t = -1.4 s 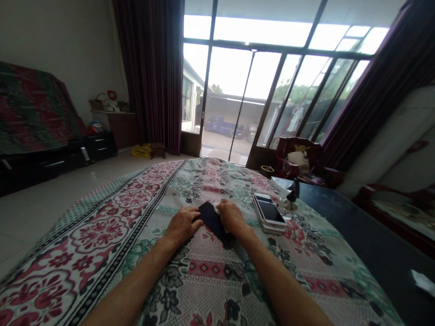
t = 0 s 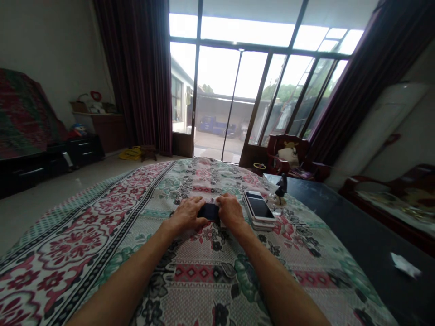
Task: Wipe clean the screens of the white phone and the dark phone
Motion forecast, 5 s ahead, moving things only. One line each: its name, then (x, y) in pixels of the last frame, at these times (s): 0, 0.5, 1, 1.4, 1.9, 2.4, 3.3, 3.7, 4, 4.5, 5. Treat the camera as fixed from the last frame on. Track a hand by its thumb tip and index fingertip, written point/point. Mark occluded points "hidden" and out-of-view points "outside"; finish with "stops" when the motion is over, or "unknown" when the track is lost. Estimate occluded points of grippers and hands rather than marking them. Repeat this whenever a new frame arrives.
dark phone: (207, 212) (199, 214) (197, 205) (195, 199) (194, 200) (195, 199) (195, 200) (196, 201) (192, 198) (197, 201) (195, 213)
white wiping tissue: (217, 201) (220, 215) (220, 211) (213, 208) (213, 209) (212, 210) (212, 208) (213, 208) (210, 209) (214, 209) (219, 206)
left hand: (206, 221)/(208, 205) (197, 226)/(201, 207) (198, 214)/(203, 202) (196, 207)/(201, 194) (195, 208)/(199, 197) (194, 206)/(199, 198) (195, 208)/(200, 199) (196, 209)/(201, 199) (194, 206)/(198, 197) (198, 210)/(203, 199) (200, 225)/(207, 210)
right hand: (223, 205)/(216, 204) (222, 202)/(215, 201) (221, 199)/(214, 194) (214, 196)/(207, 192) (213, 197)/(206, 195) (213, 197)/(206, 194) (212, 198)/(206, 195) (213, 199)/(206, 195) (210, 200)/(203, 196) (213, 201)/(207, 196) (220, 197)/(212, 195)

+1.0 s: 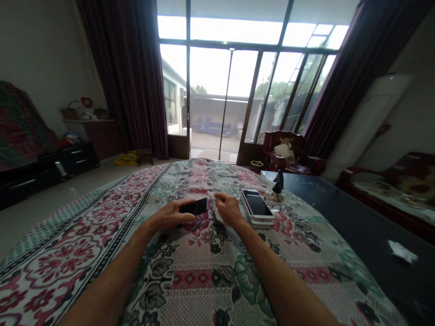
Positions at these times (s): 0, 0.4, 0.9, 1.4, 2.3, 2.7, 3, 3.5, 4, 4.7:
dark phone: (193, 207) (191, 202) (191, 203) (191, 201) (191, 203) (192, 203) (188, 201) (193, 203) (192, 215) (181, 218)
white wiping tissue: (217, 212) (210, 210) (210, 211) (209, 212) (209, 210) (210, 210) (207, 211) (211, 211) (217, 207) (188, 213)
left hand: (194, 217)/(200, 204) (192, 210)/(197, 196) (191, 211)/(195, 199) (190, 209)/(196, 200) (191, 211)/(196, 201) (192, 212)/(197, 201) (191, 209)/(195, 199) (195, 213)/(199, 201) (198, 228)/(205, 212) (171, 228)/(176, 207)
right hand: (218, 200)/(211, 195) (210, 197)/(203, 194) (210, 199)/(202, 196) (209, 199)/(202, 196) (208, 200)/(202, 197) (209, 200)/(203, 197) (207, 201)/(200, 198) (210, 203)/(203, 198) (217, 198)/(209, 196) (193, 214)/(188, 215)

